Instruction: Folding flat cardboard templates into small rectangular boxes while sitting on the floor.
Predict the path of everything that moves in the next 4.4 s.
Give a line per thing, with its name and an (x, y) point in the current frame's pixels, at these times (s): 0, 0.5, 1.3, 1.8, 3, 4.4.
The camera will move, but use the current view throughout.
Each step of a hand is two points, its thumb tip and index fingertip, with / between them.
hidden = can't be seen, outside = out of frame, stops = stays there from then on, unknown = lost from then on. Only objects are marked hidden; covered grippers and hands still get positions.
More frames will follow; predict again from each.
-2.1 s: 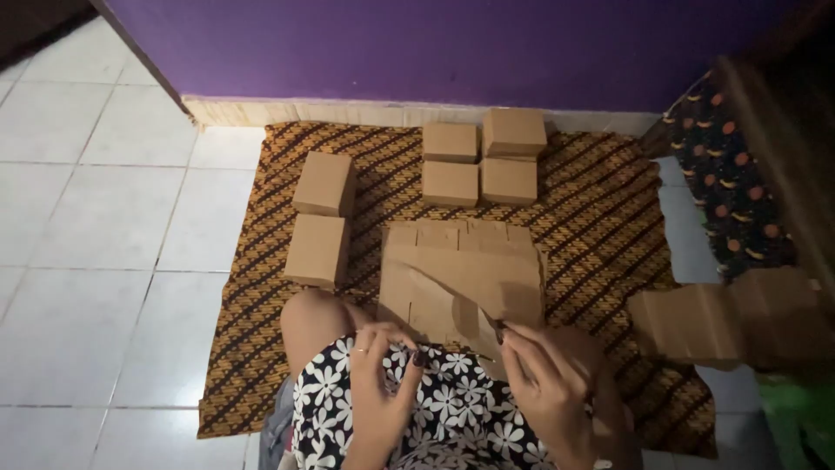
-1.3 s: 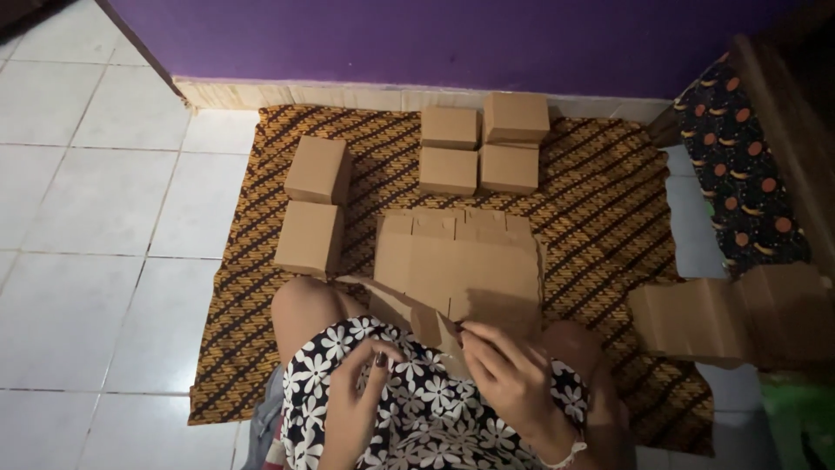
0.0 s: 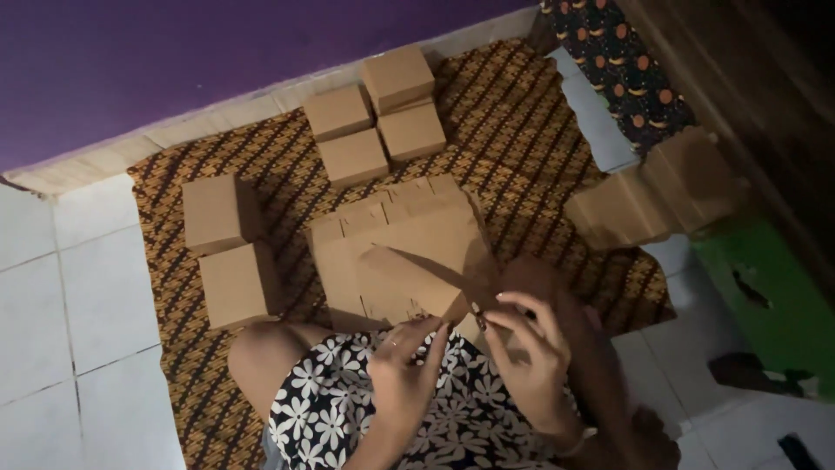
brown cardboard box template: (437, 287) (436, 298) (436, 288) (413, 271) (381, 266) (402, 264)
left hand: (444, 332)/(436, 321) (452, 343)/(457, 320) (455, 328)/(458, 307) (428, 300)/(423, 274) (410, 312)/(408, 279) (440, 342)/(445, 325)
right hand: (486, 331)/(489, 312) (489, 331)/(492, 318) (486, 319)/(488, 303) (451, 296)/(449, 280) (421, 336)/(409, 287) (449, 294)/(471, 234)

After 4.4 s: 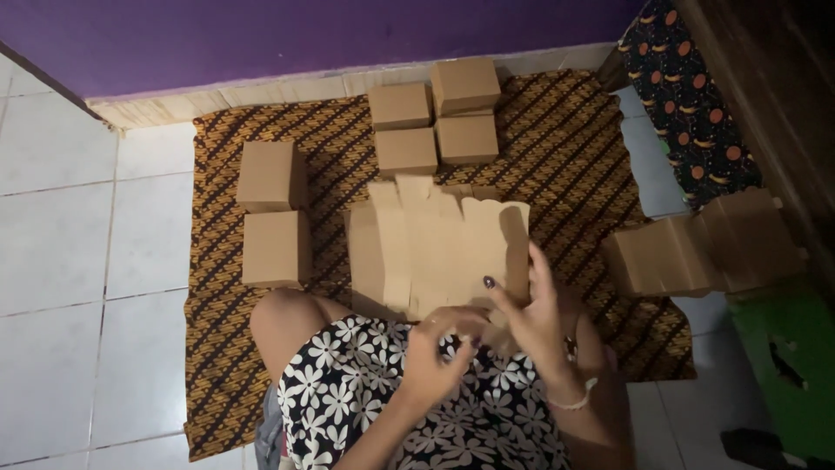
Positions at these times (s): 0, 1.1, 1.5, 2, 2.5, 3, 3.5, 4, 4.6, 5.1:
brown cardboard box template: (450, 255) (478, 265) (477, 261) (461, 256) (452, 263) (446, 253) (439, 247) (438, 239) (434, 236) (438, 231)
left hand: (477, 337)/(483, 323) (475, 329)/(472, 342) (493, 332)/(494, 342) (508, 304)/(511, 312) (502, 295)/(502, 294) (508, 293)/(500, 284) (501, 288)/(499, 281) (494, 281)/(491, 274) (488, 275)/(487, 268) (488, 277)/(483, 267)
right hand: (488, 294)/(523, 241) (482, 310)/(499, 317) (508, 309)/(512, 318) (518, 288)/(521, 293) (516, 275)/(525, 282) (516, 267)/(522, 276) (509, 266)/(510, 271) (502, 257)/(501, 260) (494, 260)/(496, 263) (500, 258)/(501, 255)

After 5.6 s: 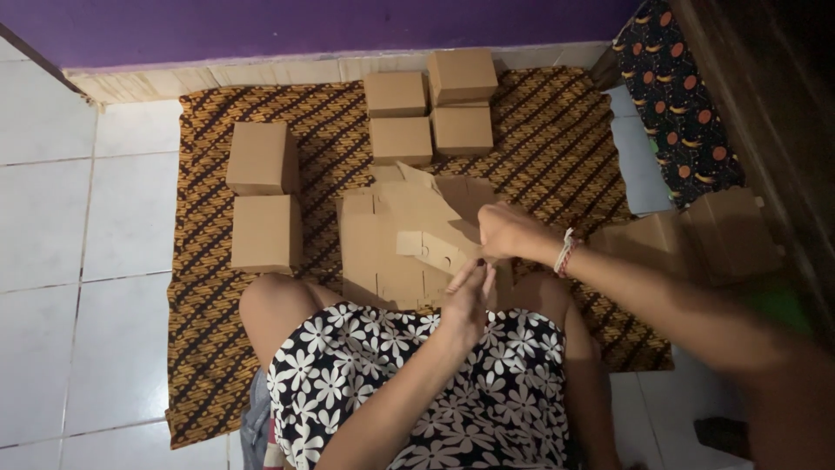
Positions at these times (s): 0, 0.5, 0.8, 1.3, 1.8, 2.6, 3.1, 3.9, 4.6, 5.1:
brown cardboard box template: (436, 222) (437, 219) (432, 221) (436, 218) (430, 220) (428, 218) (428, 218) (429, 218) (411, 225) (411, 231)
left hand: (483, 267)/(477, 257) (485, 261)/(478, 250) (485, 260)/(474, 247) (484, 263)/(474, 250) (478, 260)/(467, 244) (470, 249)/(460, 239) (474, 245)/(466, 234) (470, 252)/(463, 240) (451, 239)/(443, 230) (465, 241)/(458, 232)
right hand: (492, 254)/(496, 249) (489, 251)/(492, 250) (485, 238)/(490, 239) (492, 237)/(497, 237) (484, 231)/(481, 238) (483, 233)/(485, 230) (481, 227)/(483, 235) (476, 224)/(485, 239) (466, 238)/(461, 218) (472, 237)/(475, 229)

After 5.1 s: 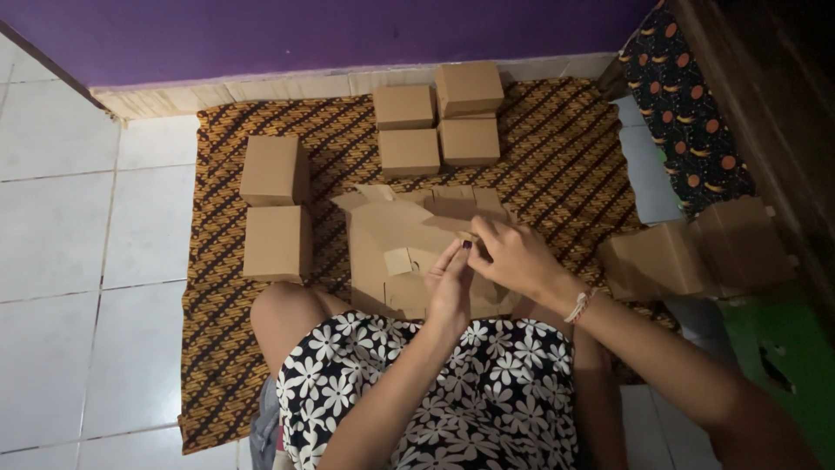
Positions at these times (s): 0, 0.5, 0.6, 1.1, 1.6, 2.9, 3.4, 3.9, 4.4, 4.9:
brown cardboard box template: (415, 238) (415, 254) (416, 258) (409, 269) (409, 262) (465, 241) (436, 234) (429, 231) (438, 250) (437, 259)
left hand: (469, 246)/(462, 238) (475, 249)/(468, 240) (473, 248)/(467, 241) (469, 256)/(465, 249) (467, 256)/(471, 260) (438, 252)/(443, 255) (345, 244)/(384, 245) (418, 243)/(428, 262) (439, 256)/(432, 263) (437, 254)/(447, 273)
right hand: (475, 243)/(478, 235) (478, 242)/(477, 235) (481, 240)/(476, 232) (480, 241)/(479, 242) (483, 241)/(488, 246) (480, 257)/(510, 220) (503, 246)/(500, 222) (477, 254)/(482, 239) (491, 254)/(486, 248) (469, 274)/(463, 271)

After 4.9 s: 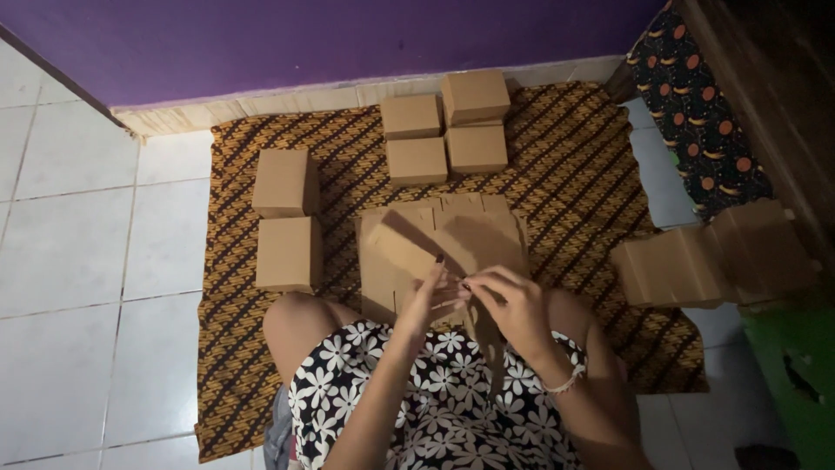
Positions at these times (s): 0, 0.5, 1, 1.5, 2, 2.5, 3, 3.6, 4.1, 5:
brown cardboard box template: (441, 268) (422, 277) (425, 280) (409, 283) (413, 279) (415, 281) (419, 282) (420, 281) (420, 280) (426, 286)
left hand: (442, 263)/(453, 282) (426, 274)/(434, 280) (430, 284)/(416, 295) (448, 293)/(439, 290) (453, 288)/(457, 281) (457, 319)/(460, 290) (463, 296)/(460, 290) (463, 297)/(456, 287) (461, 293)/(454, 287) (469, 300)/(461, 297)
right hand: (473, 282)/(467, 280) (471, 299)/(483, 277) (492, 276)/(496, 271) (486, 277)/(486, 282) (483, 281)/(486, 283) (485, 273)/(487, 277) (483, 271)/(485, 275) (477, 272)/(481, 278) (472, 274)/(480, 279) (474, 274)/(486, 286)

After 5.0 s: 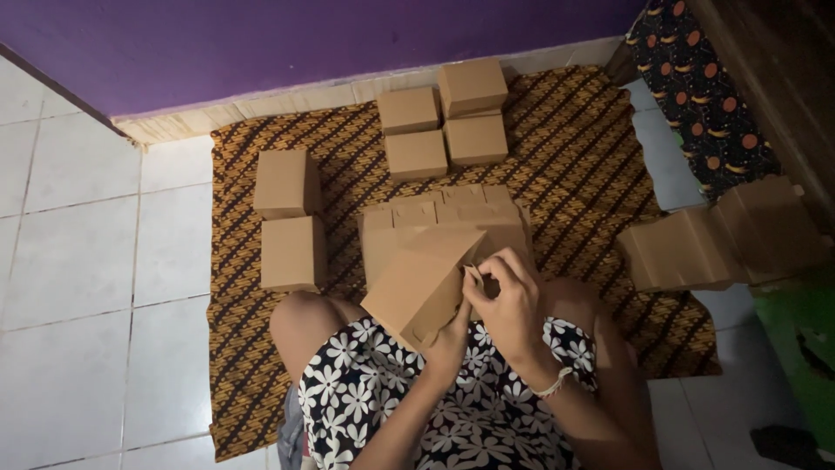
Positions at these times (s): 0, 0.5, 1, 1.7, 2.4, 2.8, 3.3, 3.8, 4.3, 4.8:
brown cardboard box template: (423, 283) (415, 277) (411, 275) (406, 277) (410, 286) (408, 278) (415, 276) (420, 298) (413, 281) (378, 257)
left hand: (467, 296)/(459, 293) (461, 289)/(440, 280) (463, 290)/(436, 278) (462, 293)/(439, 281) (460, 297)/(450, 286) (450, 301)/(452, 295) (449, 306)/(458, 292) (455, 314)/(459, 299) (442, 302)/(454, 294) (419, 269)/(419, 271)
right hand: (470, 269)/(483, 281) (468, 276)/(481, 278) (473, 277)/(481, 277) (471, 278)/(472, 272) (467, 274)/(468, 277) (460, 289)/(456, 271) (462, 278)/(463, 266) (465, 278)/(468, 272) (480, 312)/(437, 263) (459, 329)/(432, 286)

